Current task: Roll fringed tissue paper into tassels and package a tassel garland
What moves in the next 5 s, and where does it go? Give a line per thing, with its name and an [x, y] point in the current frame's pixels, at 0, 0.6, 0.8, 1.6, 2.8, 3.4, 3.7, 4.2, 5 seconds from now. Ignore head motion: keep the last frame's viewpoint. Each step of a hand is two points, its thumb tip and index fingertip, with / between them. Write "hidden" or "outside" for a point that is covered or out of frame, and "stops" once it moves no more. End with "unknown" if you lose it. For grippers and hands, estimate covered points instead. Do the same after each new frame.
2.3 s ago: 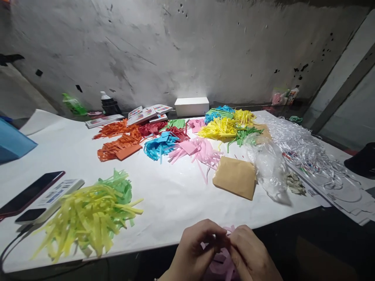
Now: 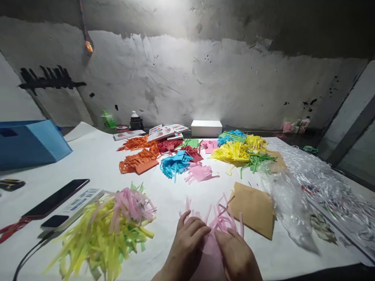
pink fringed tissue tassel: [211, 246] [216, 249] [227, 245] [200, 241] [202, 245] [203, 241] [204, 243] [205, 248] [202, 248]
right hand: [226, 249]/[214, 235] [239, 275]/[222, 254] [250, 247]/[234, 232] [220, 271]/[208, 259] [222, 263]/[213, 257] [215, 238]/[210, 232] [207, 262]/[208, 247] [221, 252]/[212, 255] [209, 250]/[205, 254]

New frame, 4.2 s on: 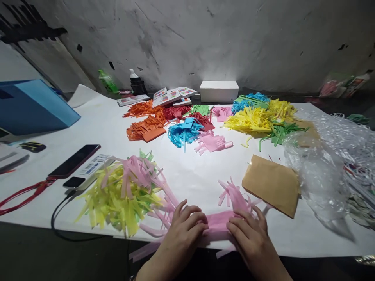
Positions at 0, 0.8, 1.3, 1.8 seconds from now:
pink fringed tissue tassel: [218, 222] [215, 221] [219, 222] [219, 239]
left hand: [204, 225]/[210, 231] [207, 221]/[211, 225] [204, 218]/[205, 224] [214, 244]/[214, 243]
right hand: [236, 228]/[226, 228] [222, 223]/[217, 225] [237, 223]/[233, 226] [229, 245]/[225, 240]

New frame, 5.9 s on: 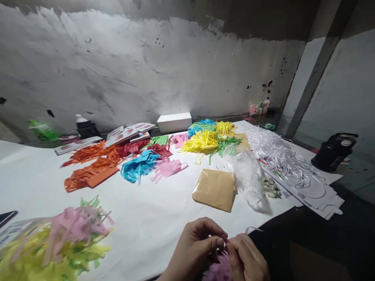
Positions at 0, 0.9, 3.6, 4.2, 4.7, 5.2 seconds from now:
pink fringed tissue tassel: [221, 264] outside [60, 237] stops
stack of pink fringed tissue: [168, 168] [168, 168] [168, 168] [172, 156] [162, 154] [176, 152]
stack of blue fringed tissue: [139, 165] [139, 165] [139, 165] [139, 165] [139, 165] [129, 167]
left hand: [228, 239]/[223, 238] [210, 279]/[202, 273] [175, 158]/[174, 155] [171, 154]/[170, 149] [154, 199]/[161, 194] [130, 168]/[131, 167]
right hand: [229, 247]/[224, 256] [215, 273]/[206, 280] unknown

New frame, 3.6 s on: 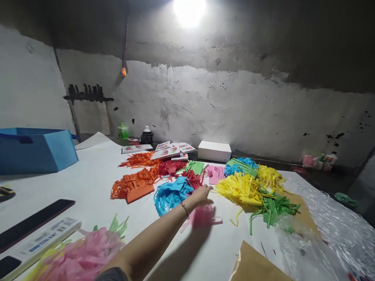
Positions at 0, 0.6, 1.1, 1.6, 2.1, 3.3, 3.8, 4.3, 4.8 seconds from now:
stack of pink fringed tissue: [202, 215] [211, 198] [201, 194] [216, 194] stops
stack of blue fringed tissue: [173, 194] [173, 194] [173, 194] [165, 189] stops
stack of red fringed tissue: [193, 179] [193, 179] [193, 179] [191, 186] [190, 193] outside outside outside outside
left hand: [211, 200]/[210, 194] [209, 194]/[209, 187] [180, 261]/[188, 256] [166, 192]/[167, 191] [186, 191]/[186, 193] [190, 251]/[197, 257] [193, 259]/[192, 263] [191, 264]/[192, 272] [193, 265]/[199, 270]

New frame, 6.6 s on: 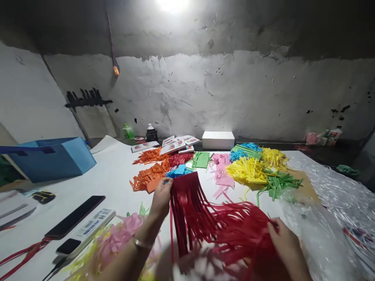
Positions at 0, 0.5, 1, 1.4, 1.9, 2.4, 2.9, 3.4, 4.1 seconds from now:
stack of red fringed tissue: [187, 199] [194, 171] [199, 175] stops
red fringed tissue sheet: [249, 238] [260, 241] [272, 243] [255, 271] outside outside outside outside outside
left hand: [174, 175]/[175, 179] [187, 158]/[185, 157] [227, 177]/[218, 163] [253, 273]/[245, 276] [236, 250]/outside outside outside outside outside

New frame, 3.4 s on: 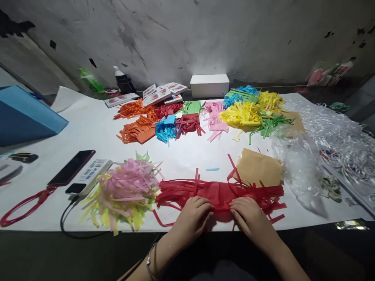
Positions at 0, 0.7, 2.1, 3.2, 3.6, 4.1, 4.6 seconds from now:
red fringed tissue sheet: [220, 197] [220, 199] [215, 203] [215, 203] [216, 203] [218, 204] [214, 203]
left hand: [211, 213]/[215, 212] [207, 207]/[210, 210] [197, 200]/[201, 202] [206, 196]/[206, 199] [208, 207]/[211, 210] [204, 195]/[204, 200] [210, 199]/[212, 203]
right hand: [234, 209]/[228, 210] [237, 208]/[228, 204] [232, 202]/[225, 204] [222, 201]/[220, 202] [226, 204]/[221, 208] [229, 192]/[227, 194] [219, 202]/[216, 203]

